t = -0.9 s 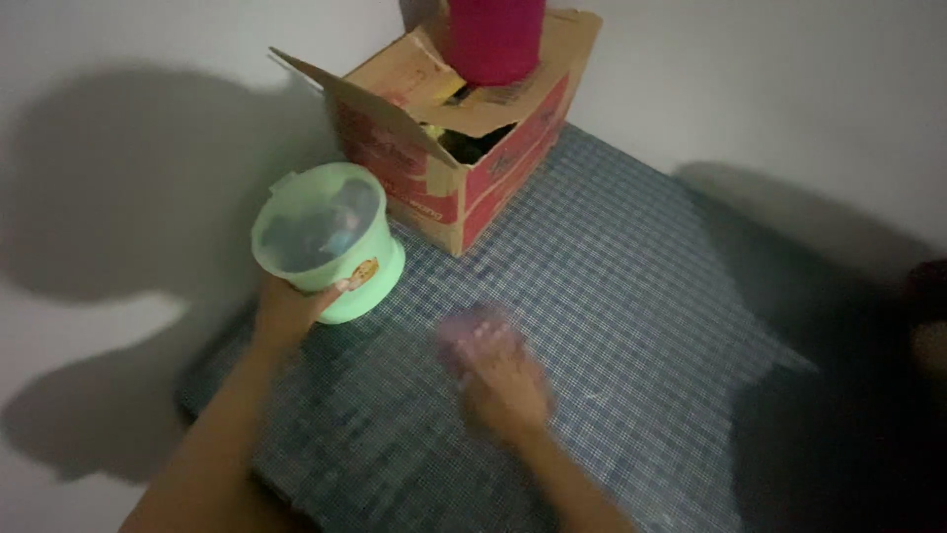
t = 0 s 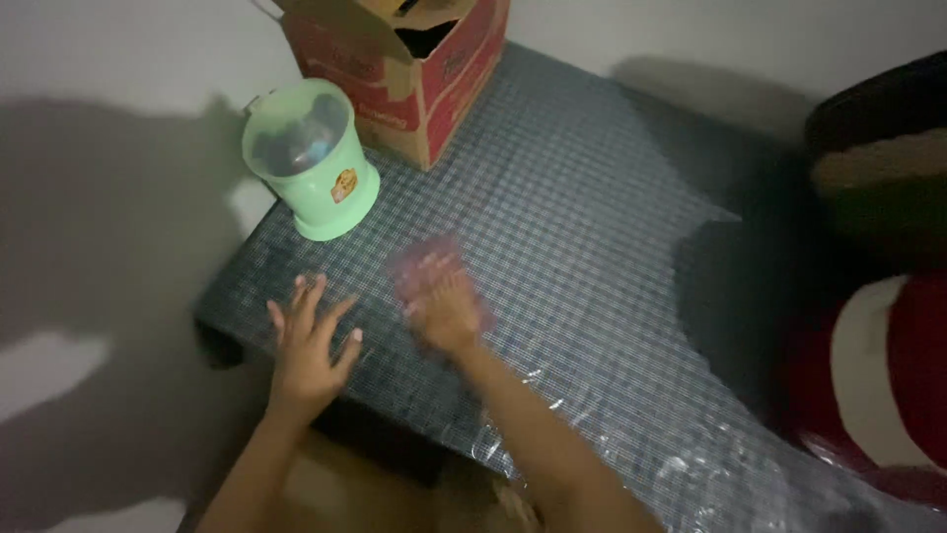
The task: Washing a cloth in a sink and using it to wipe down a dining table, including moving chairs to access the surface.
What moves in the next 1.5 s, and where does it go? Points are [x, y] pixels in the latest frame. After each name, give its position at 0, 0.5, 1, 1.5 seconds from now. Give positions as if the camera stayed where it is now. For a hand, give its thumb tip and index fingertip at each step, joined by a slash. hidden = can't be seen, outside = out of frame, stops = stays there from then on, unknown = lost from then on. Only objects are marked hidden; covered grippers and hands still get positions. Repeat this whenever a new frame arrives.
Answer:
pink cloth: [432, 277] [649, 292] [541, 266] [640, 270]
left hand: [359, 330]/[352, 297] [349, 384]/[353, 358] [440, 355]/[447, 337] [628, 283]/[634, 268]
right hand: [413, 301]/[412, 266] [629, 311]/[636, 284] [522, 290]/[530, 257] [611, 289]/[620, 259]

